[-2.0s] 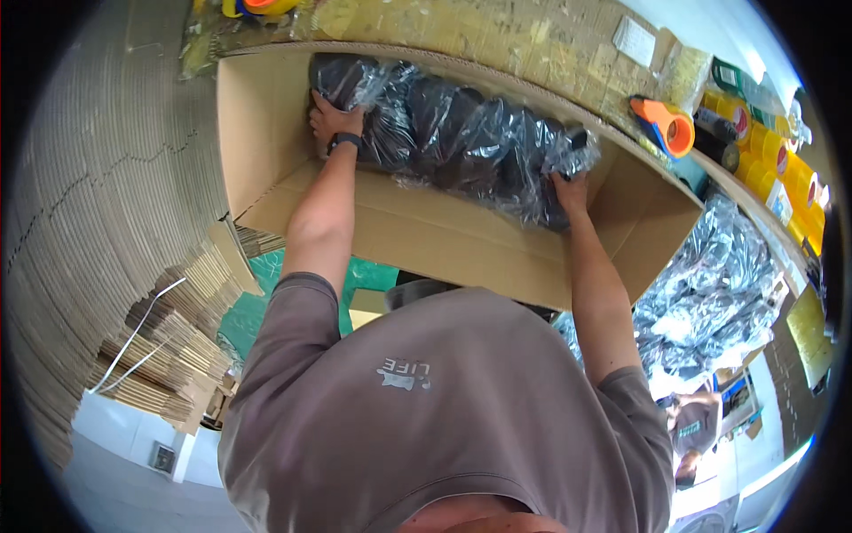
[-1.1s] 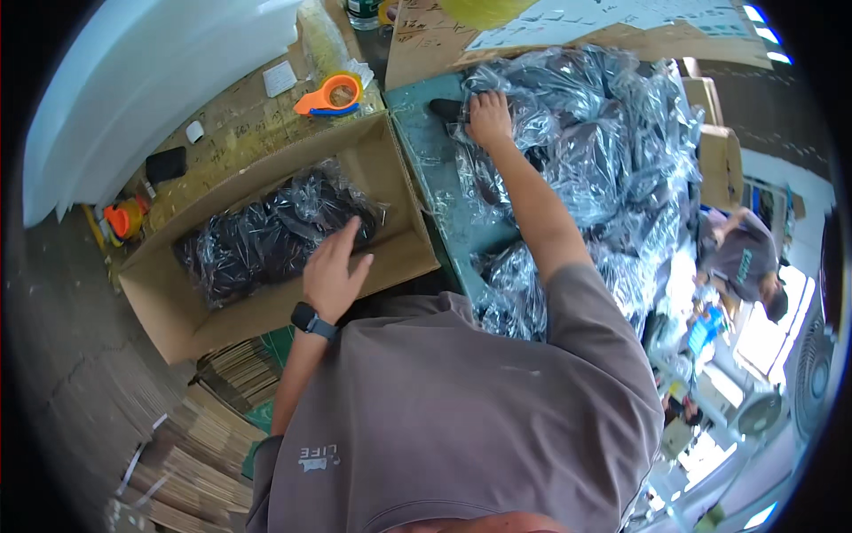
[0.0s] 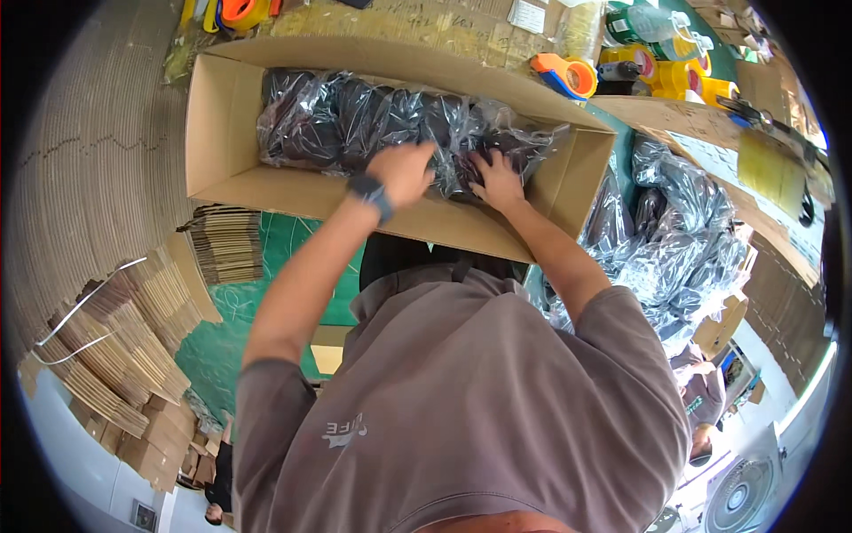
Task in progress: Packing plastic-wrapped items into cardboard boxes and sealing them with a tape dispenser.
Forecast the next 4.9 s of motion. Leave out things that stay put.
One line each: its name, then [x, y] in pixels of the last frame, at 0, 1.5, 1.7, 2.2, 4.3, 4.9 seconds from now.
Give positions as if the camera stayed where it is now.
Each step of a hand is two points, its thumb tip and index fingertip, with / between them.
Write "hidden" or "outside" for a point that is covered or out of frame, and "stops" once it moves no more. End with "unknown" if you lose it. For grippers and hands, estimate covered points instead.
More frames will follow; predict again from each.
white foam sheet: hidden outside outside [330, 52] [452, 139] [452, 139]
plastic-wrapped black item: [503, 153] [532, 183] [532, 183] [532, 183] hidden hidden
plastic-wrapped black item: hidden [631, 243] [629, 242] [618, 198] [318, 116] [288, 107]
right hand: [478, 180]/[480, 150] [547, 276]/[563, 264] [590, 245]/[601, 237] [600, 185]/[616, 183] [344, 168]/[353, 149] [551, 306]/[581, 297]

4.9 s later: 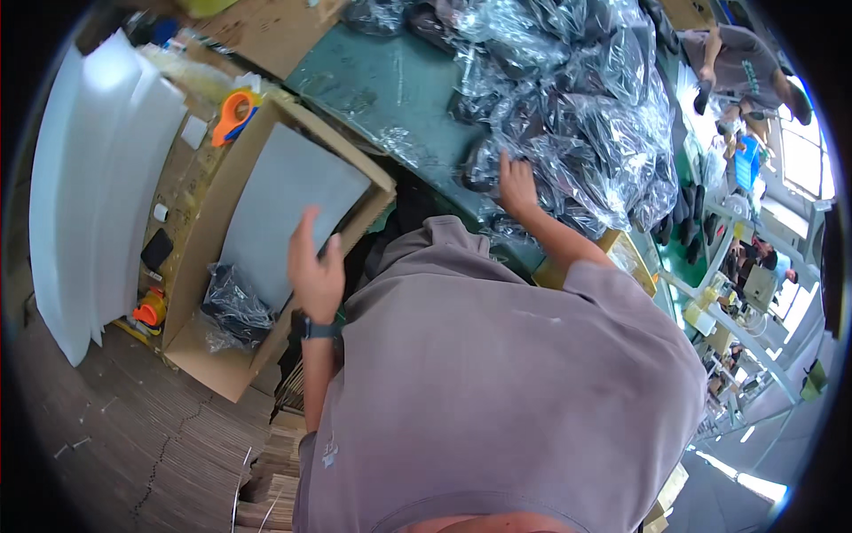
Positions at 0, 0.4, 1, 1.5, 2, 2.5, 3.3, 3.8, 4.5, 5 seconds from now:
plastic-wrapped black item: [495, 167] [462, 158] [478, 173] [316, 263] [259, 295] [255, 292] [251, 286] stops
plastic-wrapped black item: hidden hidden [518, 205] [515, 229] [271, 249] [265, 258] stops
plastic-wrapped black item: hidden hidden hidden hidden hidden hidden [532, 150] [413, 158] [296, 244] [301, 223]
plastic-wrapped black item: hidden hidden hidden hidden hidden hidden hidden [599, 130] [450, 160] [336, 167]
left hand: [328, 239]/[306, 211] [455, 175]/[441, 175] [451, 152]/[467, 163] [294, 310]/[298, 268] [241, 266]/[236, 253] [271, 302]/[264, 301] [536, 216]/[523, 201] [423, 205]/[439, 202] [260, 245]/[266, 234] [297, 226]/[253, 222]
right hand: [497, 185]/[504, 148] [467, 177]/[489, 141] [523, 214]/[516, 216] [527, 238]/[523, 234] [282, 262]/[287, 229] [309, 276]/[292, 254] [578, 204]/[582, 181] [624, 138]/[624, 122] [486, 218]/[472, 178] [359, 178]/[352, 163]

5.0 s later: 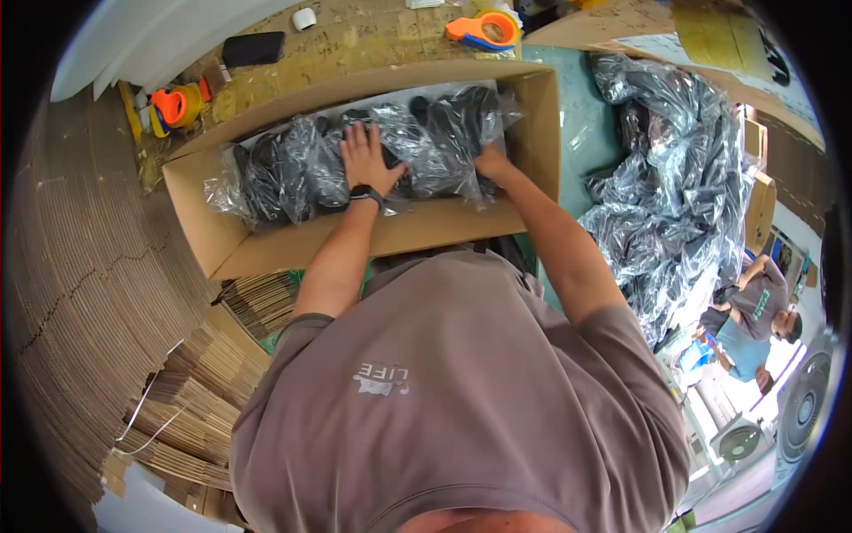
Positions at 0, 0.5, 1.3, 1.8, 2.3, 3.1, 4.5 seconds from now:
long cardboard box: [373, 163] [373, 163] [373, 163] [373, 163] [373, 163] [373, 163] [344, 152]
plastic-wrapped black item: [399, 153] [378, 149] stops
plastic-wrapped black item: [466, 136] [422, 137] stops
plastic-wrapped black item: hidden [592, 243] [597, 212] [478, 158] [465, 127] [459, 135] [459, 135]
left hand: [411, 157]/[377, 118] [378, 156]/[350, 123] [467, 144]/[463, 110] [441, 149]/[453, 117] [395, 151]/[361, 123] [310, 144]/[276, 143] [214, 241]/[192, 236]
right hand: [482, 163]/[482, 145] [569, 244]/[582, 234] [596, 252]/[593, 233] [490, 133]/[495, 118] [445, 135]/[451, 101] [533, 164]/[560, 140] [450, 158]/[469, 131]

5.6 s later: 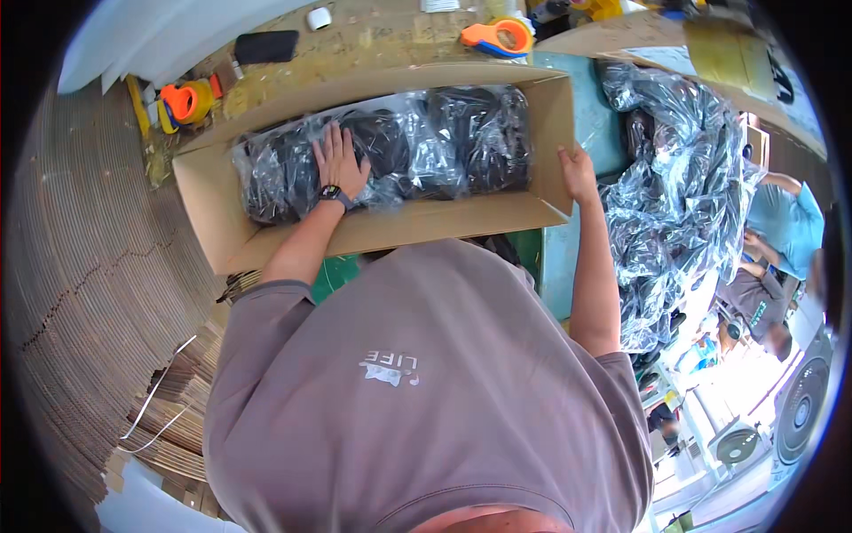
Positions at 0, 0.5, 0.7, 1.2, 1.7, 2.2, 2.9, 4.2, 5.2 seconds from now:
long cardboard box: [383, 163] [368, 158] [372, 156] [383, 161] [377, 149] [380, 151] [381, 182] [394, 141] [364, 174]
orange and blue tape dispenser: [498, 39] [498, 39] [498, 39] [498, 39] [498, 39] [498, 39] [373, 100] [511, 222] [268, 262]
left hand: [373, 152]/[353, 124] [454, 156]/[456, 125] [310, 153]/[275, 136] [294, 238]/[269, 205] [295, 177]/[256, 158] [341, 160]/[327, 124] [358, 198]/[345, 140] [379, 188]/[359, 153] [196, 279]/[202, 243]
right hand: [562, 147]/[563, 140] [503, 153]/[528, 125] [463, 168]/[493, 135] [491, 240]/[491, 181] [431, 83]/[424, 61] [464, 93]/[467, 72] [355, 87]/[373, 73] [505, 208]/[535, 185] [287, 281]/[260, 262]

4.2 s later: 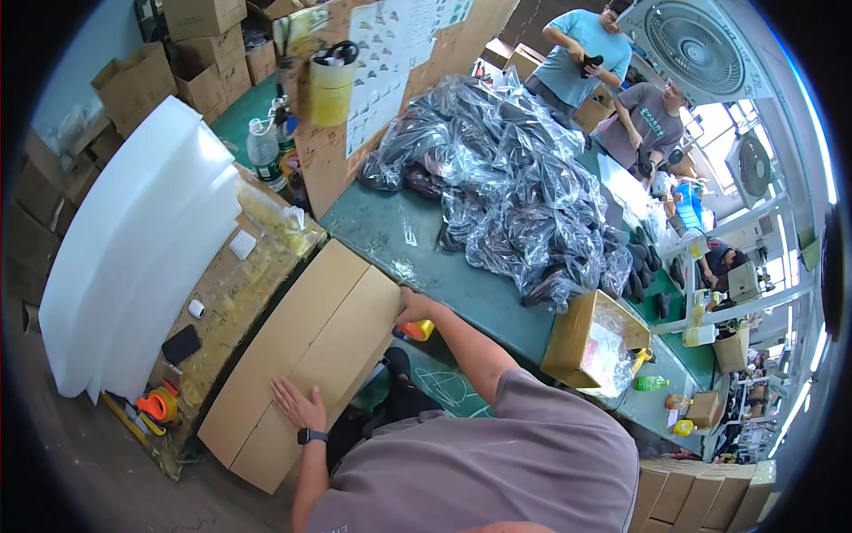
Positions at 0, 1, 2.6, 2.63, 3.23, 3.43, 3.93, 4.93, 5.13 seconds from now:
long cardboard box: [306, 357] [309, 391] stops
orange and blue tape dispenser: [415, 328] [261, 472] [403, 298] [397, 300] [241, 286] stops
small white sticker label: hidden hidden hidden hidden [229, 252] [241, 247] [260, 330] [406, 287] [415, 285]
left hand: [312, 389]/[279, 377] [225, 509]/[216, 485] [351, 330]/[319, 330] [353, 330]/[321, 329] [328, 376]/[309, 365] [312, 410]/[298, 400] [270, 339]/[273, 329] [403, 298]/[395, 296] [414, 298]/[412, 298]
right hand: [397, 325]/[402, 290] [281, 475]/[254, 471] [408, 307]/[395, 300] [404, 307]/[391, 300] [236, 267]/[231, 259] [249, 247]/[247, 238] [281, 329]/[278, 325] [420, 296]/[425, 298] [422, 303]/[426, 303]

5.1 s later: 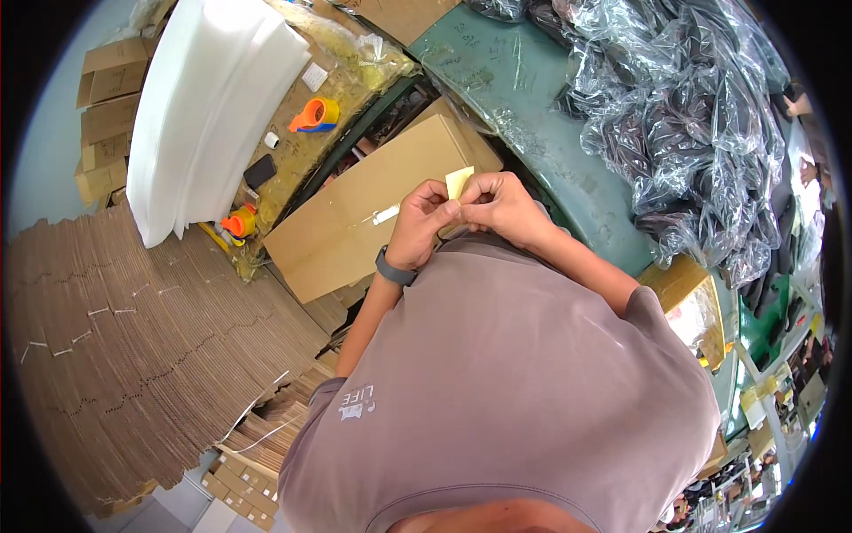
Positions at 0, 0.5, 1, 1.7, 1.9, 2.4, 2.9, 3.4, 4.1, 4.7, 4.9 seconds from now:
long cardboard box: [370, 211] [370, 211] [370, 211] [370, 211] [370, 211] [374, 206] [417, 243] [532, 332] [575, 371] stops
small white sticker label: [458, 183] [435, 198] [408, 193] [465, 128] [454, 134] hidden hidden hidden hidden hidden hidden
flattened cardboard box: hidden hidden hidden hidden hidden hidden hidden hidden hidden [276, 515] [277, 498]
left hand: [450, 199]/[454, 194] [430, 206]/[438, 203] [400, 210]/[401, 206] [432, 210]/[425, 184] [418, 244]/[406, 219] [278, 242]/[286, 250] [314, 217]/[308, 213] [553, 300]/[547, 276] [523, 403]/[536, 391] [242, 458]/[234, 484] [280, 467]/[280, 491]
right hand: [458, 209]/[464, 210] [444, 208]/[452, 205] [492, 119]/[499, 112] [458, 128]/[459, 134] [460, 129]/[465, 134] [438, 158]/[466, 167] [524, 273]/[533, 281] [549, 410]/[538, 410] [547, 354]/[546, 349] [482, 274]/[483, 273] [424, 227]/[427, 222]

